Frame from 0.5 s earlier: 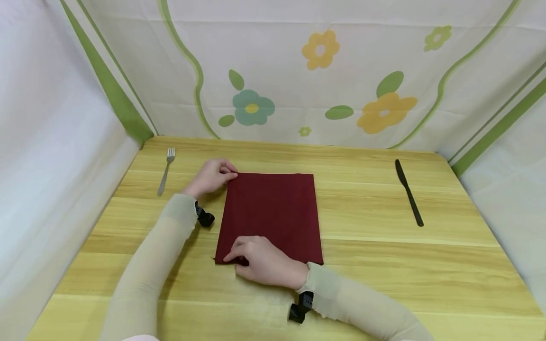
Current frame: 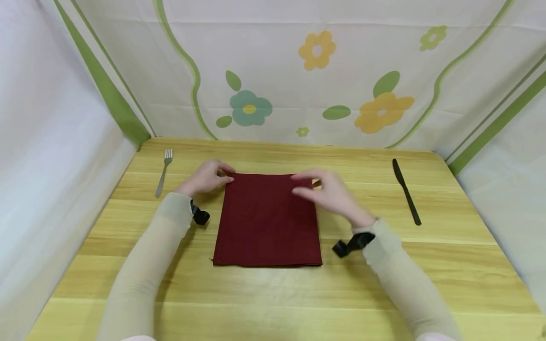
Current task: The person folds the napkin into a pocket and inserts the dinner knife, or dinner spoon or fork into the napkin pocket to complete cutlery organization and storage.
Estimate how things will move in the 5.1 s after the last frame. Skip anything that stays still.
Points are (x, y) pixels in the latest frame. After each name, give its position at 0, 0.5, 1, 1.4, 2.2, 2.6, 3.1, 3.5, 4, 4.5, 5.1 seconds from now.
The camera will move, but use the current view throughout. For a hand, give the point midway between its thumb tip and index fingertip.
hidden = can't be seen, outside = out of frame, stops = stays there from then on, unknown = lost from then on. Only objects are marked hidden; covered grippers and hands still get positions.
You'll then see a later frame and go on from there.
dark red cloth napkin: (269, 219) (270, 220) (272, 226) (291, 207) (291, 205) (291, 205) (290, 201) stops
left hand: (232, 175) (234, 177) (240, 178) (252, 164) (257, 194) (257, 235) (253, 241) (250, 234) (250, 240) (248, 239) (253, 202)
right hand: (290, 188) (305, 177) (317, 189) (330, 168) (330, 192) (335, 227) (337, 240) (340, 237) (338, 238) (340, 240) (342, 226)

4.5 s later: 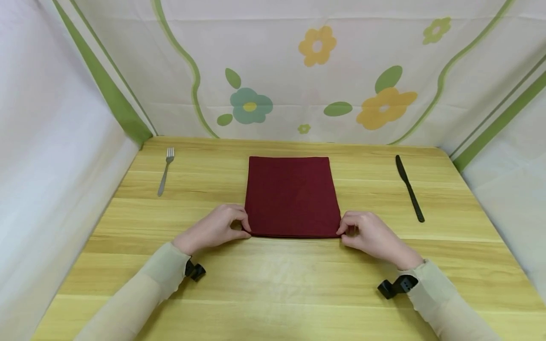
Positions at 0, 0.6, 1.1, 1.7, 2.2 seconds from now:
left hand: (249, 238) (253, 200) (256, 158) stops
right hand: (341, 238) (344, 224) (344, 227) (342, 232) (343, 237)

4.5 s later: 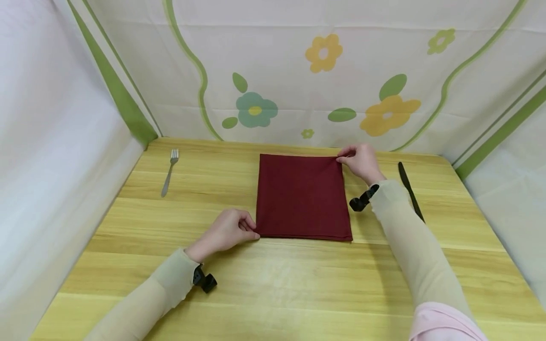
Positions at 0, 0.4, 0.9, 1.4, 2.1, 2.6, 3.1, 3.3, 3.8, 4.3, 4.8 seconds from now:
left hand: (256, 237) (252, 224) (279, 218) (314, 222) (344, 228) (348, 238) (348, 236) (348, 233) (348, 232) (345, 230) (344, 227)
right hand: (340, 157) (345, 157) (354, 182) (361, 209) (362, 229) (358, 235) (355, 232) (355, 231) (352, 234) stops

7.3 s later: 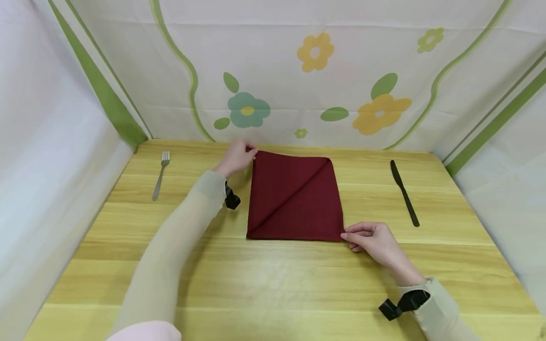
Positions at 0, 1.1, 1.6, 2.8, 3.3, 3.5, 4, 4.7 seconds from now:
left hand: (256, 150) (257, 165) (250, 188) (250, 236) (250, 238) (249, 238) (247, 240) (246, 252)
right hand: (345, 235) (348, 241) (359, 222) (345, 160) (337, 162) (335, 162) stops

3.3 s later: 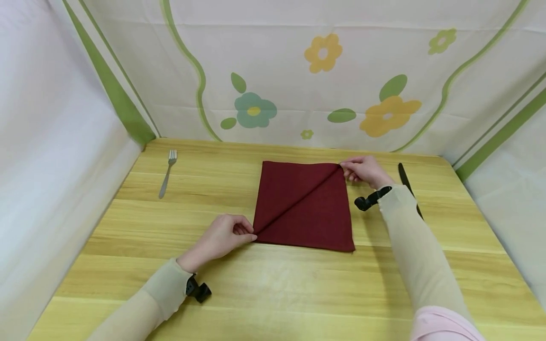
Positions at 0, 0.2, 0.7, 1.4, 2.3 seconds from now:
left hand: (254, 238) (253, 239) (251, 240) (249, 252) (248, 176)
right hand: (343, 163) (342, 164) (340, 167) (340, 168) (332, 160)

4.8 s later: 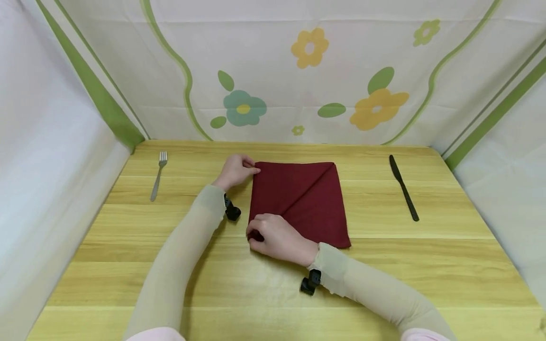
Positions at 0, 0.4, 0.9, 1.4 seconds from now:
left hand: (256, 168) (256, 167) (256, 164) (254, 152)
right hand: (249, 241) (252, 237) (262, 240) (267, 240)

